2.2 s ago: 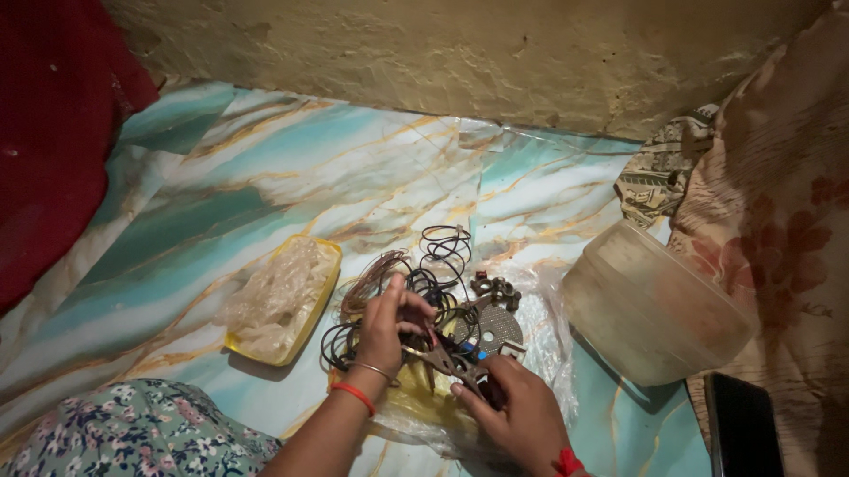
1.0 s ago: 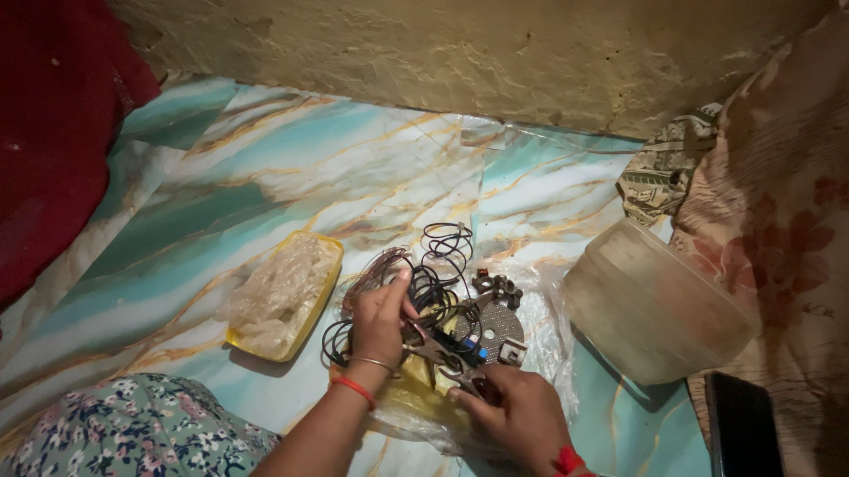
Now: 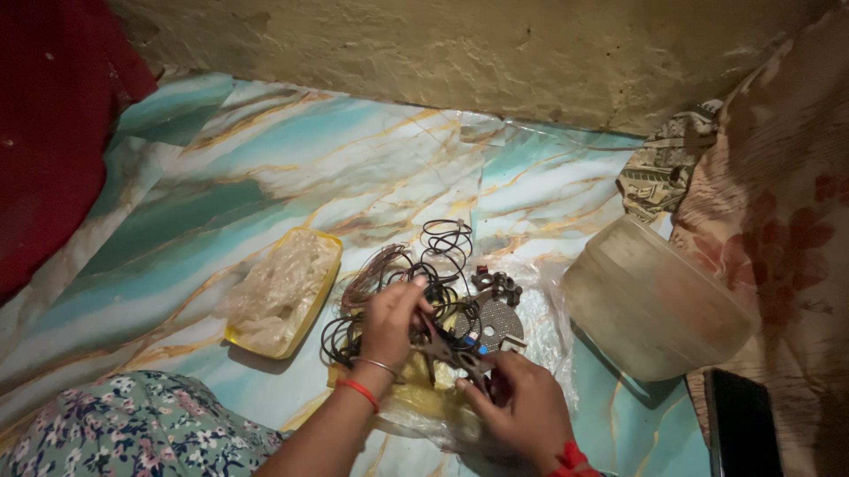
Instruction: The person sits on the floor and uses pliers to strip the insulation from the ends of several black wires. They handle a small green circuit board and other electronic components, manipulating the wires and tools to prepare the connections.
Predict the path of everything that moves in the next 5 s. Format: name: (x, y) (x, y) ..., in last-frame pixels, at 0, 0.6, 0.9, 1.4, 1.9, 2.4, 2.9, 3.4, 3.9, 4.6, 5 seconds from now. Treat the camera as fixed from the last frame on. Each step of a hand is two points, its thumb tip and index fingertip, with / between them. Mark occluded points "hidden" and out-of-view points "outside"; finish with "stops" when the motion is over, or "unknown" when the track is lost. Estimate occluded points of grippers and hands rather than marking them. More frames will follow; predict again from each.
metal pliers: (474, 370) (468, 372) (471, 373) (473, 373) (474, 372) (475, 371) (502, 359) (557, 343) (553, 343) (552, 345) (527, 359)
rusty wire stripper: (434, 343) (420, 330) (428, 341) (432, 344) (437, 344) (438, 343) (440, 343) (456, 317) (477, 311) (499, 335) (502, 317)
small green circuit board: (468, 346) (468, 346) (468, 346) (468, 346) (468, 346) (468, 346) (468, 346) (468, 346) (476, 348) stops
left hand: (422, 282)/(429, 311) (378, 267)/(398, 299) (399, 273)/(412, 310) (411, 277)/(418, 316) (426, 285)/(429, 313) (425, 285)/(430, 311) (423, 281)/(430, 307) (447, 312)/(443, 308) (464, 333)/(466, 321) (473, 350)/(478, 336) (454, 343)/(456, 333)
right hand: (463, 387)/(482, 365) (459, 389)/(482, 379) (457, 389)/(486, 386) (459, 390)/(488, 389) (461, 390)/(488, 384) (462, 389)/(488, 381) (479, 365)/(502, 359) (538, 336)/(537, 362) (534, 337)/(534, 358) (534, 340)/(532, 354) (507, 363)/(521, 372)

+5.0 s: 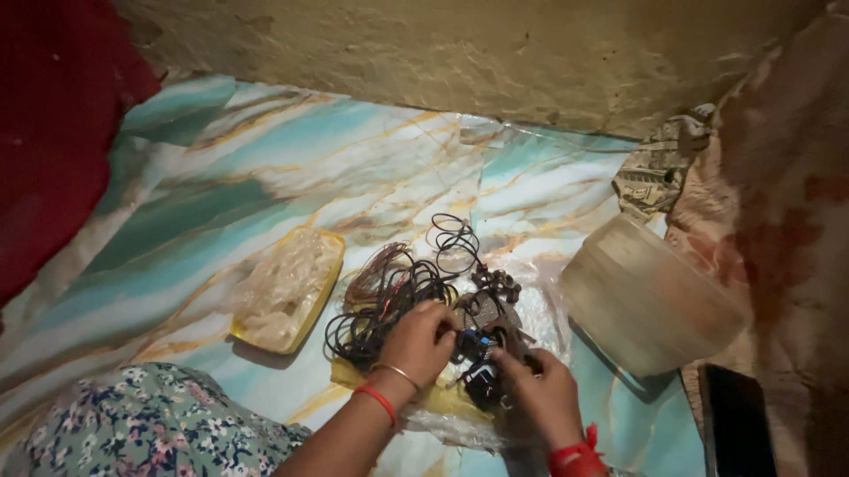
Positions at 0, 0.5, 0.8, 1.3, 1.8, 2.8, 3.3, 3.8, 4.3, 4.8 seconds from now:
metal pliers: (520, 354) (533, 357) (543, 353) (553, 355) (544, 354) (536, 352) stops
left hand: (450, 338)/(452, 329) (421, 335)/(434, 303) (423, 341)/(423, 296) (420, 322)/(419, 299) (434, 330)/(435, 310) (437, 335)/(442, 307) (437, 337)/(444, 316) stops
right hand: (501, 357)/(515, 366) (511, 368)/(514, 374) (521, 360)/(519, 358) (524, 359)/(528, 356) (523, 351)/(523, 359) (517, 346)/(511, 351) stops

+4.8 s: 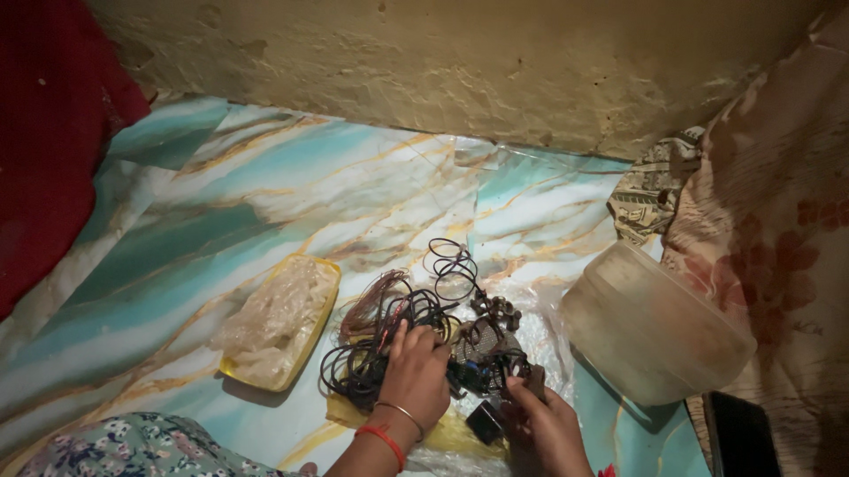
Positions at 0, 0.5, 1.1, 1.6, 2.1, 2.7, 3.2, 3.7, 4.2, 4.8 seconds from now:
metal pliers: (536, 386) (539, 388) (544, 387) (545, 387) (533, 386) (541, 387) (588, 383) (557, 382) stops
small coil of black wire: (507, 368) (510, 368) (507, 366) (507, 364) (504, 366) (519, 356) (557, 342) (535, 354) (528, 360) (529, 364)
left hand: (437, 371)/(446, 353) (436, 358)/(445, 337) (378, 340)/(367, 321) (375, 345)/(369, 321) (416, 373)/(418, 350) (436, 384)/(439, 358) (430, 378)/(433, 360) (472, 409)/(478, 368) (479, 406)/(473, 360) (492, 392)/(478, 353)
right hand: (518, 386)/(511, 385) (518, 385)/(513, 382) (523, 382)/(518, 393) (526, 383)/(521, 392) (515, 384)/(510, 379) (519, 383)/(517, 369) (564, 373)/(559, 361) (537, 381)/(534, 372) (534, 380)/(538, 378) (531, 386)/(534, 382)

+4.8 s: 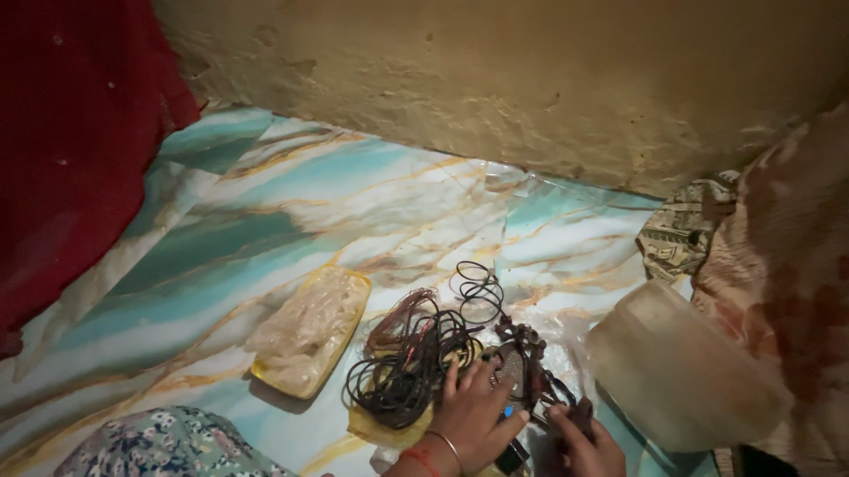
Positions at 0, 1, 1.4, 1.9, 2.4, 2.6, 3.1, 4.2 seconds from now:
metal pliers: (581, 419) (578, 419) (586, 418) (600, 420) (603, 422) (602, 424) (612, 421) (575, 406)
rusty wire stripper: (529, 374) (529, 380) (534, 383) (540, 387) stops
thin looped black wire: (478, 290) (481, 287) (532, 305) (547, 308) stops
perforated metal disc: (509, 370) hidden hidden (523, 390) stops
left hand: (525, 417)/(511, 378) (534, 418)/(516, 358) (532, 433)/(543, 381) outside/(540, 463) (496, 448)/(515, 422) (485, 432)/(505, 409) (469, 415)/(471, 410) (507, 386)/(506, 389)
right hand: (557, 416)/(560, 412) (555, 414)/(552, 413) (566, 405)/(561, 407) (588, 409)/(573, 402) (604, 407)/(584, 392) (592, 406)/(575, 399) (603, 404)/(591, 404) (569, 401)/(555, 396)

